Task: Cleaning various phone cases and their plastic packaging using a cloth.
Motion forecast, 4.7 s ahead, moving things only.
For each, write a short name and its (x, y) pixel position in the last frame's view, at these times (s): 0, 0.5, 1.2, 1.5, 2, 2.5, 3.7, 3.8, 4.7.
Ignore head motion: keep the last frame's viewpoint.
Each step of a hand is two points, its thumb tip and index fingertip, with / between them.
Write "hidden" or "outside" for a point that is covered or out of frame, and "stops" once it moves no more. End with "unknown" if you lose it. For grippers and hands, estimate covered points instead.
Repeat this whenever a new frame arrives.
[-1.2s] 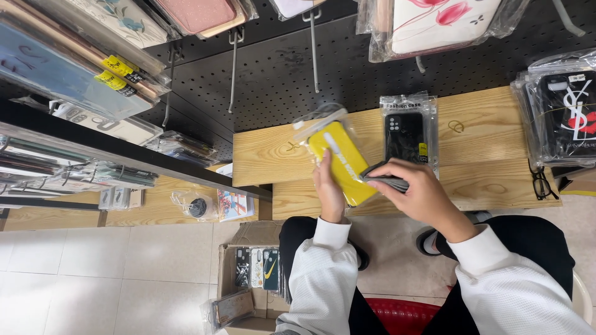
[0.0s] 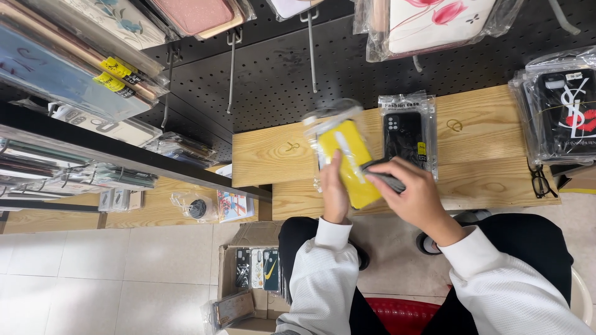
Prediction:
yellow phone case in clear plastic bag: (349, 162) (347, 160) (351, 159) (348, 160) (347, 162) (375, 167) (389, 170) (388, 172) (342, 157)
gray cleaning cloth: (387, 178) (392, 176) (397, 171) (394, 173) (381, 189) (398, 178) (429, 158) (431, 156) (373, 200)
left hand: (334, 152)/(334, 161) (332, 145)/(339, 140) (337, 145)/(339, 141) (326, 152)/(361, 136) (322, 160)/(366, 146) (363, 150)/(386, 148) (378, 165)/(396, 186) (379, 166)/(396, 184) (316, 154)/(360, 148)
right hand: (372, 175)/(365, 171) (375, 173)/(371, 167) (380, 171)/(377, 166) (373, 170)/(372, 163) (362, 189)/(358, 182) (377, 175)/(375, 169) (409, 144)/(411, 143) (413, 141)/(415, 140) (354, 200)/(348, 198)

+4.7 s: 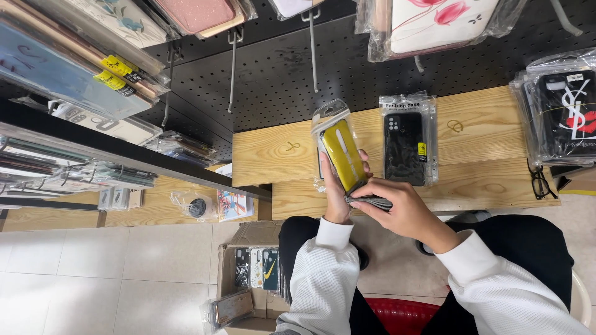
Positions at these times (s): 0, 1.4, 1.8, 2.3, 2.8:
yellow phone case in clear plastic bag: (343, 156) (394, 150) (390, 156) (403, 150) (401, 153)
gray cleaning cloth: (374, 200) (418, 180) (424, 183) (445, 152) (466, 144)
left hand: (317, 153)/(361, 148) (377, 171)/(399, 148) (387, 161)/(383, 140) (389, 162)/(387, 145) (360, 155)/(352, 141)
right hand: (355, 200)/(348, 198) (405, 153)/(402, 141) (406, 141)/(398, 138) (420, 138)/(424, 136) (467, 122)/(480, 114)

